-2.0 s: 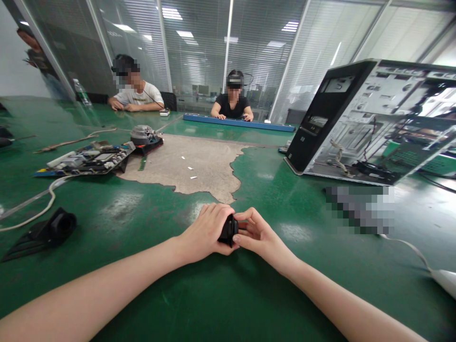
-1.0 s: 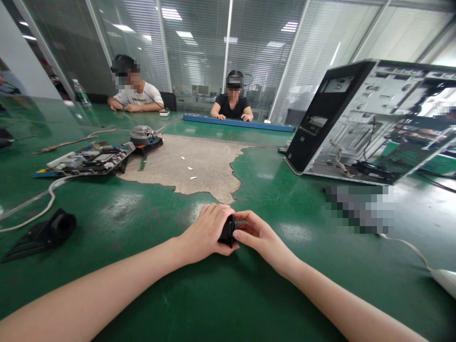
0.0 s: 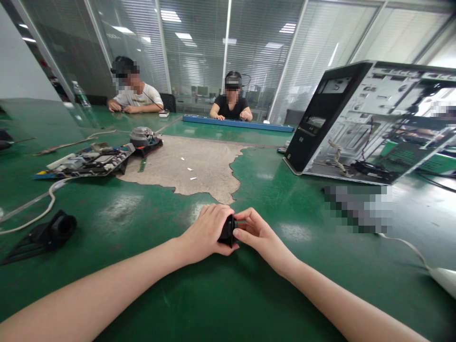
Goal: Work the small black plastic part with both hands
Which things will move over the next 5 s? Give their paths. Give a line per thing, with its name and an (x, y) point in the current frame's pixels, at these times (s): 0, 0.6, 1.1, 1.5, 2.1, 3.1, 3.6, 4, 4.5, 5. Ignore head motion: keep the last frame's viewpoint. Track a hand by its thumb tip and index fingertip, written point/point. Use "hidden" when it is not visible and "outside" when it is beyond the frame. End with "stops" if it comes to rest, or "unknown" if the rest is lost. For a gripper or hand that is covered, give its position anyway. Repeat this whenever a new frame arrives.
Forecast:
right hand: (235, 231)/(239, 222) (234, 231)/(238, 223) (236, 232)/(239, 225) (234, 240)/(238, 223) (233, 243)/(239, 224) (234, 234)/(235, 220) (235, 230)/(237, 221) (236, 233)/(240, 223) (234, 240)/(238, 223) (235, 233)/(236, 221)

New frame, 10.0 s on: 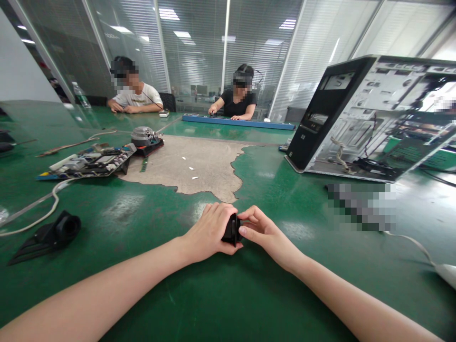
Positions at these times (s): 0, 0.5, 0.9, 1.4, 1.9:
right hand: (240, 229)/(243, 221) (240, 235)/(244, 223) (238, 242)/(243, 222) (238, 238)/(241, 221) (239, 230)/(239, 217)

